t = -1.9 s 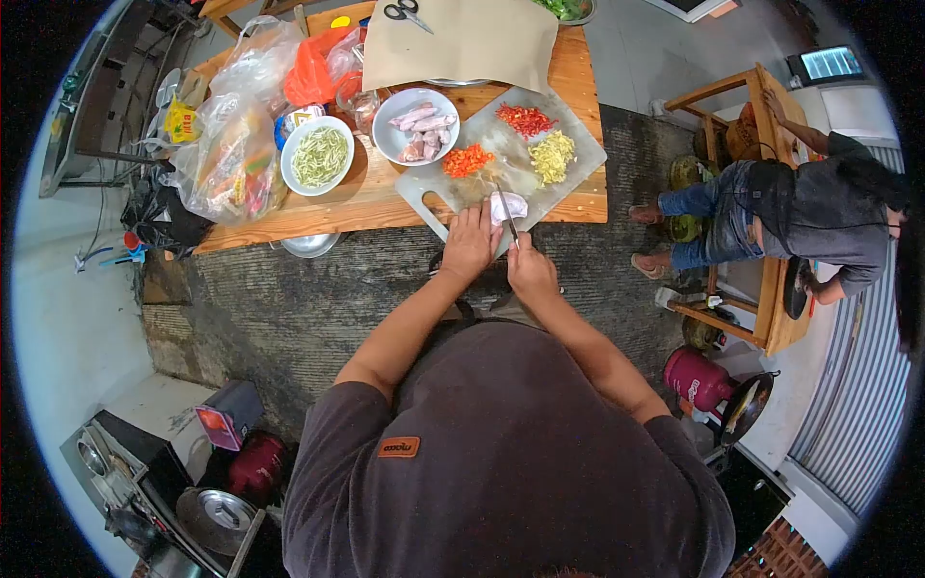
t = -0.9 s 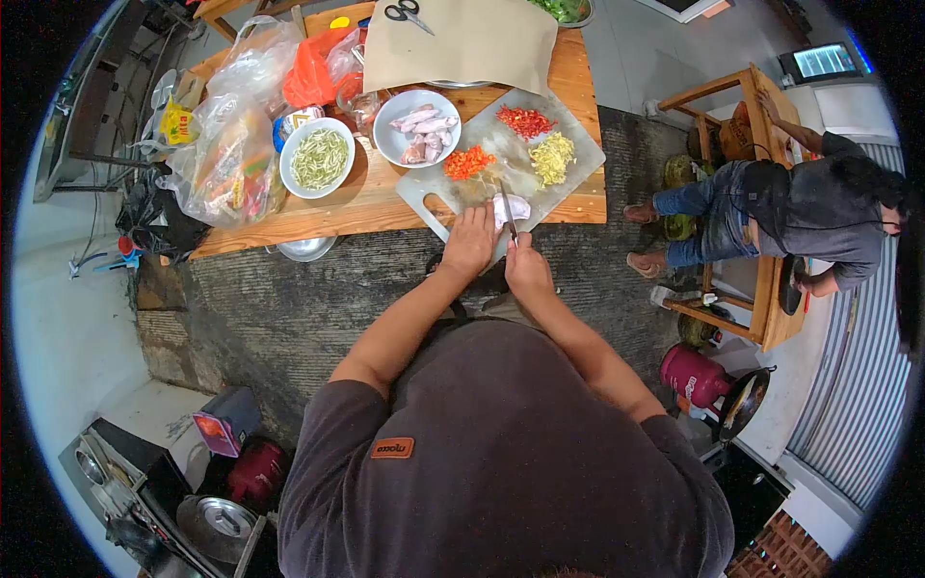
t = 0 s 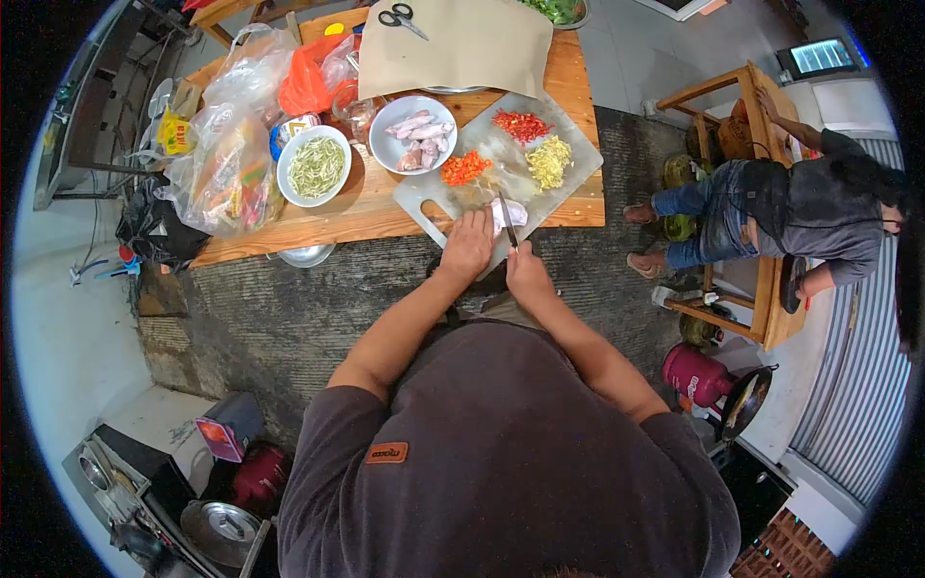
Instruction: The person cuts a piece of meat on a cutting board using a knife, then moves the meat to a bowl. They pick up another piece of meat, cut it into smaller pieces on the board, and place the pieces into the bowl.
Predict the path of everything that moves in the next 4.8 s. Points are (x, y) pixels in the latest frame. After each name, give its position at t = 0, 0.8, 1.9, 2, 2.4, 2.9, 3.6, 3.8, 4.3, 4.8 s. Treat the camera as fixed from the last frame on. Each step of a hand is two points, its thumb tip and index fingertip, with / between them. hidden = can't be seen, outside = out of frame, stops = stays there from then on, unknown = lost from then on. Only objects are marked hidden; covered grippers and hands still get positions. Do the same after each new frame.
kitchen knife: (507, 221) (527, 222) (534, 247) (529, 244) (519, 242) (516, 238) (512, 237) (510, 235) (509, 236) (503, 222)
left hand: (496, 234)/(485, 206) (501, 231)/(490, 212) (510, 241)/(508, 229) (507, 242)/(506, 230) (500, 240)/(499, 233) (499, 237)/(499, 230) (492, 231)/(492, 212) stops
right hand: (509, 247)/(518, 250) (527, 249)/(536, 250) (543, 269)/(547, 259) (539, 269)/(543, 260) (529, 269)/(536, 266) (523, 266)/(531, 262) (517, 266)/(524, 264) (516, 267)/(523, 265) (515, 270)/(523, 267) (513, 257)/(519, 253)

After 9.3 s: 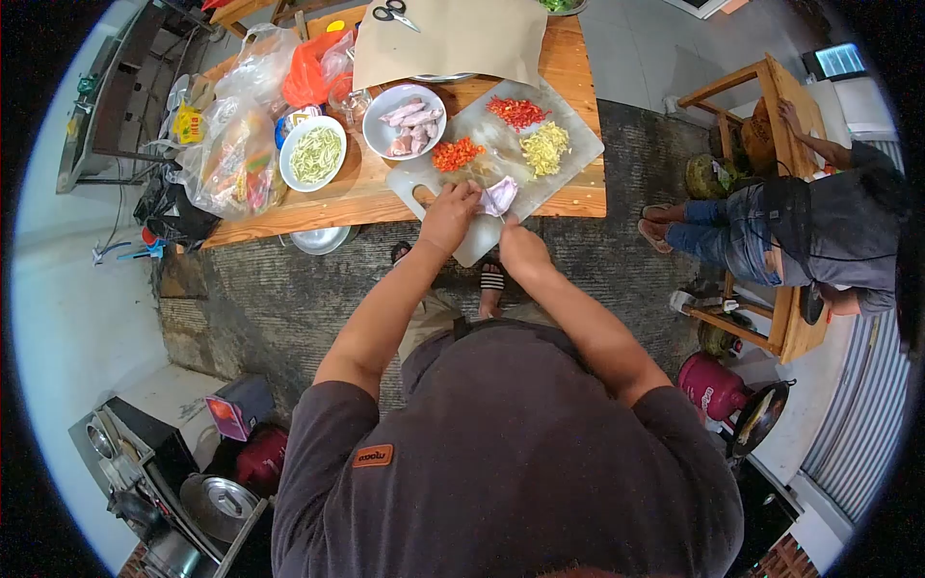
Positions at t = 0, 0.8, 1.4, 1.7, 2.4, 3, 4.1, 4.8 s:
kitchen knife: (496, 207) (503, 218) (546, 236) (554, 238) (541, 227) (504, 217) (497, 213) (494, 204)
right hand: (502, 232)/(514, 232) (512, 244)/(521, 243) (546, 260)/(555, 268) (554, 261)/(562, 271) (538, 253)/(548, 260) (511, 244)/(518, 237) (500, 242)/(509, 243) (498, 229)/(506, 228)

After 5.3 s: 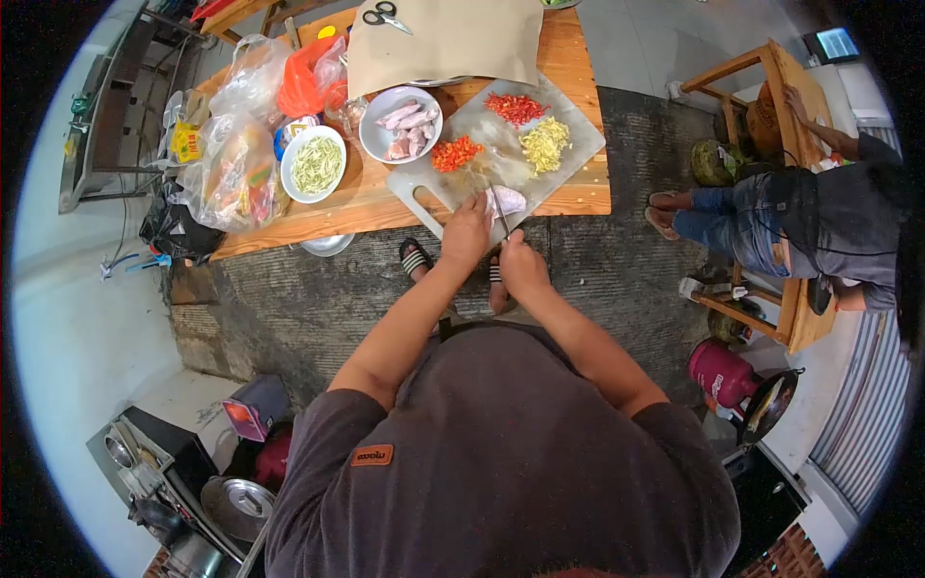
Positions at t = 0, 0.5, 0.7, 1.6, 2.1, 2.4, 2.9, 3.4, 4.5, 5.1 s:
kitchen knife: (502, 215) (490, 202) (498, 215) (505, 213) (506, 210) (507, 207) (497, 212) (491, 206) (499, 217) (494, 197)
left hand: (490, 213)/(482, 194) (488, 209)/(480, 191) (489, 210)/(482, 190) (490, 225)/(482, 201) (489, 212)/(479, 193) (489, 200)/(472, 184) stops
right hand: (504, 246)/(514, 247) (499, 244)/(507, 237) (504, 245)/(514, 244) (512, 236)/(523, 233) (515, 237)/(527, 233) (517, 238)/(528, 235) (504, 248)/(513, 240) (503, 241)/(507, 231) (509, 251)/(514, 240) (502, 225)/(507, 220)

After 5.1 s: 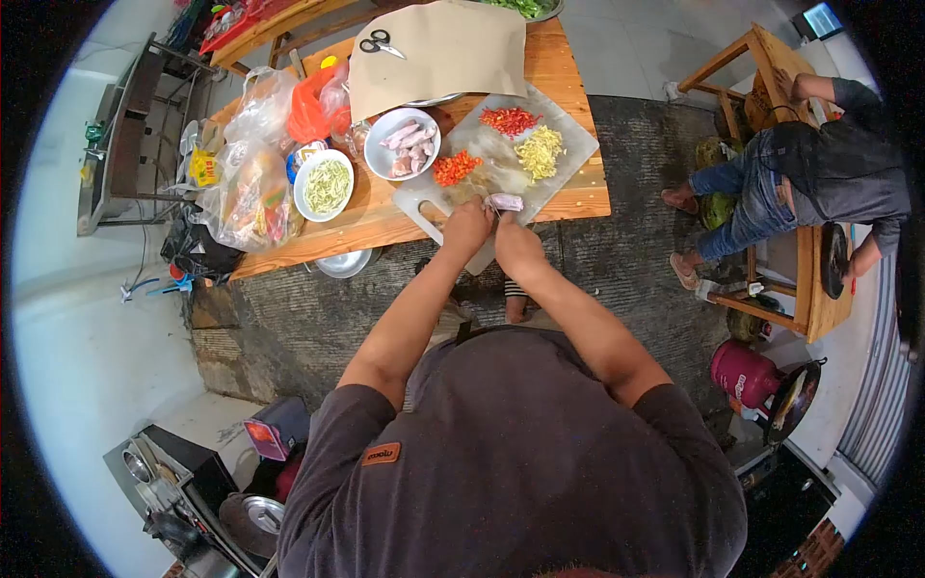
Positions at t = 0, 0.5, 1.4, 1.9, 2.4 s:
kitchen knife: (493, 205) (504, 212) (496, 225) (494, 220) (505, 233)
right hand: (502, 231)/(508, 226) (515, 233)/(525, 231) (505, 253)/(510, 234) (502, 256)/(502, 221) (505, 249)/(515, 239)

